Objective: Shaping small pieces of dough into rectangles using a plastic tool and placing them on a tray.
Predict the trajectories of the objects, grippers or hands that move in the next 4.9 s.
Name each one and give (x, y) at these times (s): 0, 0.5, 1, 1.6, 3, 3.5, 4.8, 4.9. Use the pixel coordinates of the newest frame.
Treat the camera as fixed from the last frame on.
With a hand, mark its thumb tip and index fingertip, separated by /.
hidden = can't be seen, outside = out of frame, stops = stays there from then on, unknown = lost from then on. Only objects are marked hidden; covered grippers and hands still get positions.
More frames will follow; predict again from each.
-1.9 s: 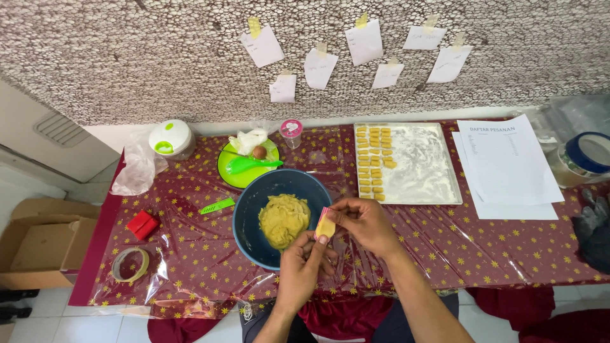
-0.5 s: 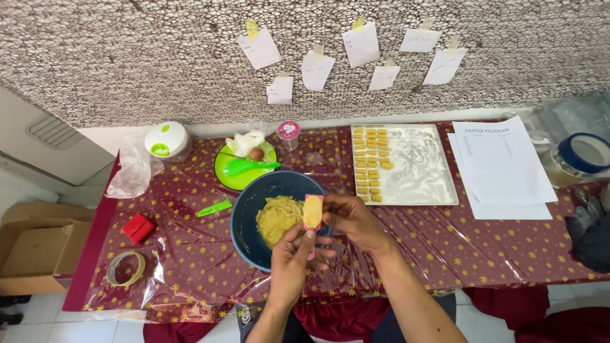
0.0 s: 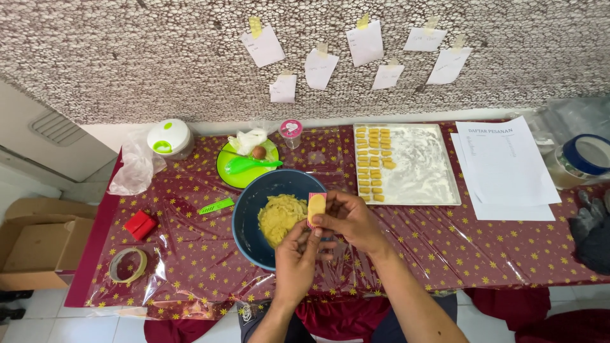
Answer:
left hand: (319, 234)/(321, 216) (319, 235)/(320, 215) (322, 237)/(322, 217) (316, 241)/(320, 223) (322, 239)/(326, 225) stops
right hand: (314, 221)/(314, 209) (312, 220)/(314, 212) (312, 218)/(315, 192) (309, 217)/(312, 210) (323, 199)/(314, 203) (324, 198)/(321, 207) (313, 206)/(319, 208) (314, 204)/(318, 206)

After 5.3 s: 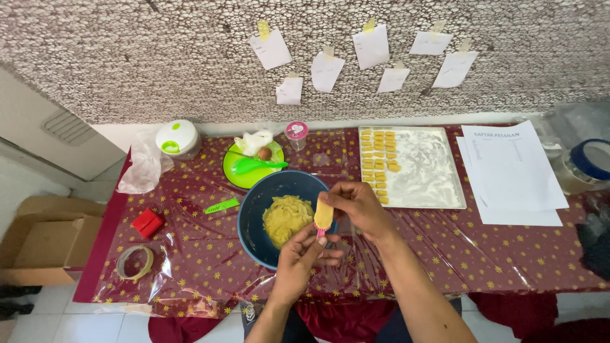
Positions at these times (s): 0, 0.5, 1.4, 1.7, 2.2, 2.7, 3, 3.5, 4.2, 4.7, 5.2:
pink ridged plastic paddle: (322, 221) (319, 216) (320, 234) (316, 237) (302, 226) (302, 229) (302, 231) (301, 225) (312, 221) stops
small yellow dough piece: (324, 212) (320, 206) (322, 227) (318, 232) (301, 216) (302, 219) (303, 224) (301, 215) (312, 210) (310, 210) (312, 215)
left hand: (324, 241)/(329, 222) (322, 236)/(327, 222) (320, 242)/(326, 231) (314, 248)/(320, 233) (302, 237)/(303, 215) (301, 240)/(302, 217) (302, 243)/(306, 224) (301, 237)/(302, 218) (312, 237)/(312, 213) stops
right hand: (322, 199)/(323, 206) (313, 224)/(316, 205) (320, 211)/(327, 215) (313, 213)/(317, 216) (298, 218)/(292, 221) (309, 200)/(300, 202) (300, 210)/(300, 210) (305, 206)/(301, 204) (308, 218)/(305, 204) (303, 224)/(304, 213) (308, 209)/(306, 208)

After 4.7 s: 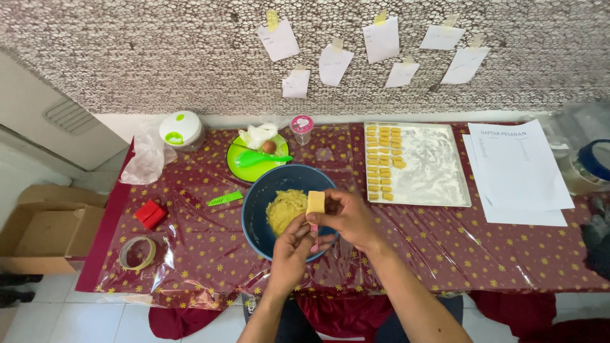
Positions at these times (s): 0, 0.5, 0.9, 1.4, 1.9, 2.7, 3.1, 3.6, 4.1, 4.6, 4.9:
right hand: (308, 218)/(309, 207) (314, 203)/(311, 202) (309, 223)/(310, 177) (312, 223)/(311, 179) (311, 218)/(311, 182) (310, 212)/(308, 189) (309, 214)/(309, 193) (314, 203)/(310, 193) (312, 213)/(310, 191) (313, 205)/(309, 190) (310, 208)/(308, 192)

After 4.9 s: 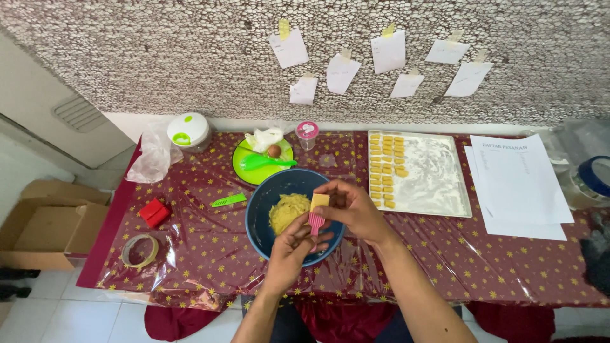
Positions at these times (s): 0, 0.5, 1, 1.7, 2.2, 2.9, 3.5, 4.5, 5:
pink ridged plastic paddle: (317, 217) (318, 218) (317, 219) (318, 221) (317, 221) (323, 229) (307, 245) (292, 229) (287, 218)
small yellow dough piece: (320, 202) (321, 201) (322, 201) (324, 202) (324, 202) (333, 203) (403, 179) stops
left hand: (314, 237)/(316, 210) (314, 237)/(315, 209) (314, 239)/(318, 212) (315, 241)/(317, 214) (315, 242)/(317, 215) (319, 250)/(323, 223) (306, 264)/(305, 242) (294, 249)/(292, 227) (289, 238)/(287, 218)
right hand: (314, 211)/(313, 196) (315, 211)/(314, 196) (319, 207)/(321, 196) (322, 210)/(322, 200) (323, 212)/(322, 199) (331, 211)/(330, 198) (402, 183)/(402, 176) (389, 179)/(388, 171) (321, 218)/(309, 223)

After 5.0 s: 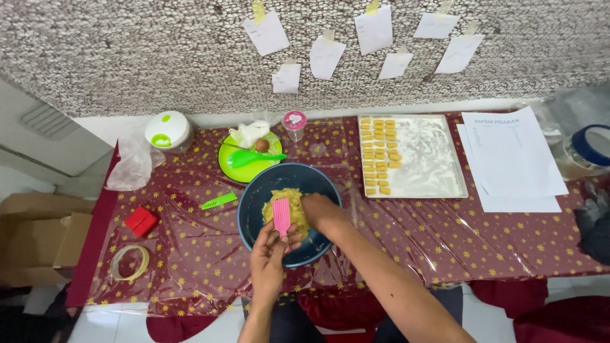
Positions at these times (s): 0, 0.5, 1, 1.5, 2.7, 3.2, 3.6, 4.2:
right hand: (316, 213)/(304, 218) (310, 214)/(303, 222) (304, 211)/(299, 214) (306, 228)/(305, 225) (300, 224)/(305, 224) (315, 223)/(306, 225) (316, 224)/(311, 225) (316, 233)/(311, 235)

